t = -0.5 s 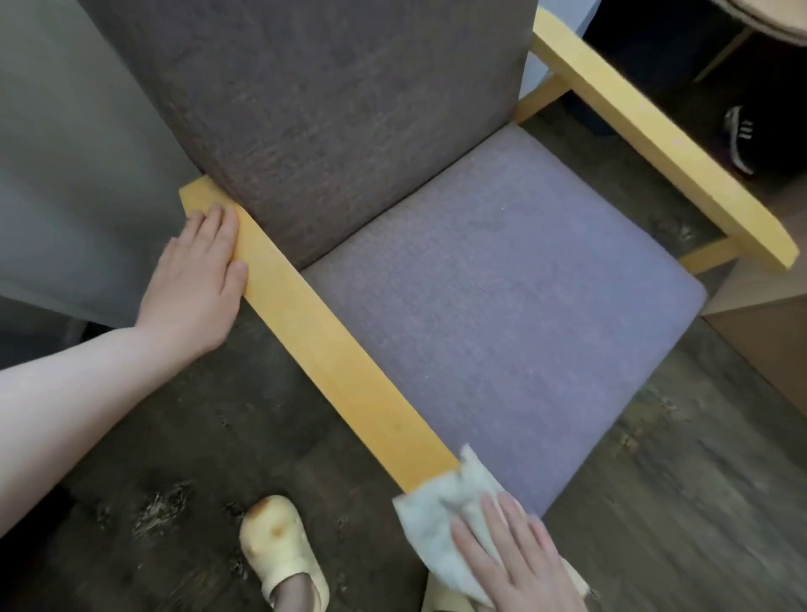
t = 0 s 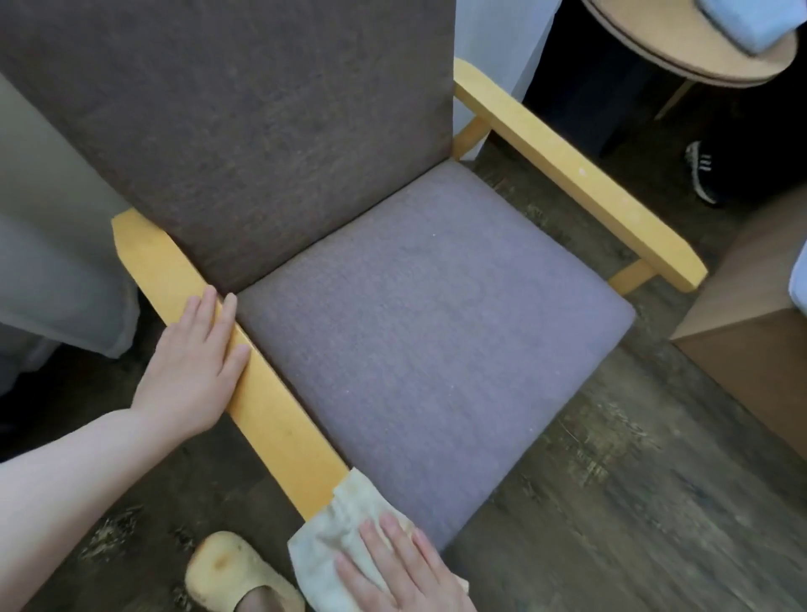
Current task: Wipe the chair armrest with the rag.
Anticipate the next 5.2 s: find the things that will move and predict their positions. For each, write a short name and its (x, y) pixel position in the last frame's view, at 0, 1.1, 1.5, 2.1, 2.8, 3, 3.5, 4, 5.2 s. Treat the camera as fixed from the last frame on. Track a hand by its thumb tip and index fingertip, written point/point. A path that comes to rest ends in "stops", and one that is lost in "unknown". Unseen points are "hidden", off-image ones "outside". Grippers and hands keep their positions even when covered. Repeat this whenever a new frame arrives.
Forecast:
pale yellow rag: (353, 549) (656, 212) (595, 173) (565, 158) (653, 236) (610, 187) (619, 199) (633, 214) (652, 237)
left hand: (248, 340)/(228, 290) (498, 147)/(489, 114) (505, 117)/(496, 95) (482, 122)/(499, 97) (502, 115)/(498, 102) (505, 117)/(501, 100) (517, 120)/(499, 91) stops
right hand: outside/(336, 552) (642, 219)/(655, 203) (588, 195)/(582, 164) (564, 183)/(553, 153) (646, 251)/(633, 237) (586, 207)/(598, 165) (600, 221)/(600, 187) (629, 238)/(621, 206) (652, 260)/(642, 233)

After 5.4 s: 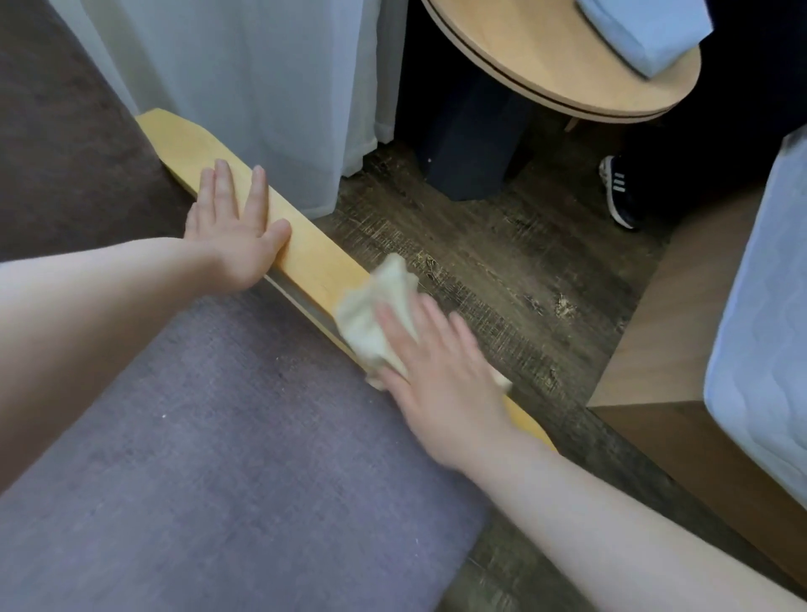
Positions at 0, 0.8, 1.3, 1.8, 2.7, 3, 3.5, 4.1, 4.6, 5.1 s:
pale yellow rag: (401, 326) (371, 315) (251, 207) (287, 241) (502, 436) (374, 310) (439, 375) hidden hidden hidden
left hand: (282, 215)/(257, 164) (275, 218)/(253, 162) (221, 174)/(237, 185) (221, 192)/(230, 178) (285, 222)/(247, 172) (302, 254)/(281, 198) (250, 262)/(253, 207) unknown
right hand: (378, 360)/(381, 297) (365, 365)/(360, 303) (245, 241)/(226, 179) (275, 273)/(274, 209) (500, 480)/(494, 420) (355, 345)/(363, 282) (404, 394)/(426, 342) unknown

